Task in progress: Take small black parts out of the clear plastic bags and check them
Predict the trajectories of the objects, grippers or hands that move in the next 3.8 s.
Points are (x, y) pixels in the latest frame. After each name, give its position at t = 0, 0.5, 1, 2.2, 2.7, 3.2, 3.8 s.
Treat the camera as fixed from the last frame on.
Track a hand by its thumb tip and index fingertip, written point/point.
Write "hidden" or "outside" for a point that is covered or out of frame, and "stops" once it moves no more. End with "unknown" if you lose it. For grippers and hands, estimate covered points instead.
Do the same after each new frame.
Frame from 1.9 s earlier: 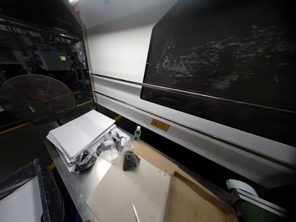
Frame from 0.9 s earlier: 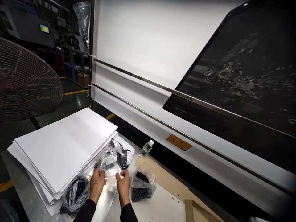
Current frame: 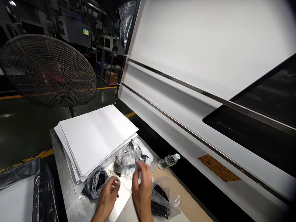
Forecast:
left hand: (118, 179)/(117, 180) (89, 175)/(89, 178) (83, 179)/(86, 180) (85, 177)/(87, 177) (102, 201)/(112, 192) unknown
right hand: (137, 169)/(134, 161) (100, 177)/(98, 174) (90, 184)/(98, 173) (93, 173)/(94, 171) (101, 214)/(96, 202) outside outside

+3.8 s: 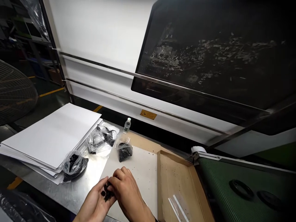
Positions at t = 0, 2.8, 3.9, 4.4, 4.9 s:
handful of small black parts: (108, 192) hidden (97, 179) hidden hidden
right hand: (110, 183)/(109, 185) (101, 148)/(100, 146) (101, 172)/(95, 171) (102, 137)/(101, 140) (109, 137)/(109, 133)

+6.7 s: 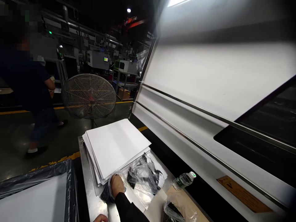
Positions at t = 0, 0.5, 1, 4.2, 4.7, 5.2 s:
right hand: (111, 177)/(113, 178) (116, 185)/(114, 186) (136, 219)/(135, 216) (143, 175)/(141, 172) (111, 183)/(113, 181) (115, 178)/(116, 180)

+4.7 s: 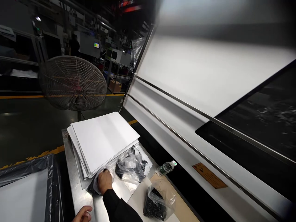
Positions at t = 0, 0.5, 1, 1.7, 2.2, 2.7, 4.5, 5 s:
right hand: (100, 176)/(102, 173) (104, 170)/(105, 172) (112, 200)/(109, 197) (144, 213)/(142, 205) unknown

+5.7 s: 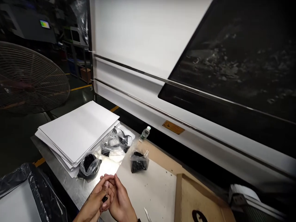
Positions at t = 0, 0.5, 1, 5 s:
handful of small black parts: (105, 199) (109, 206) (110, 204) hidden
left hand: (109, 180)/(113, 175) (112, 194)/(112, 184) (117, 203)/(109, 181) (93, 162)/(93, 161)
right hand: (115, 174)/(105, 176) (113, 188)/(106, 191) (112, 190)/(105, 191) (111, 146)/(108, 144)

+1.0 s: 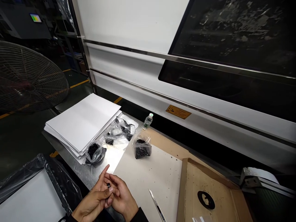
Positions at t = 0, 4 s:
left hand: (114, 185)/(108, 166) (96, 151)/(96, 149)
right hand: (111, 174)/(105, 175) (110, 135)/(108, 133)

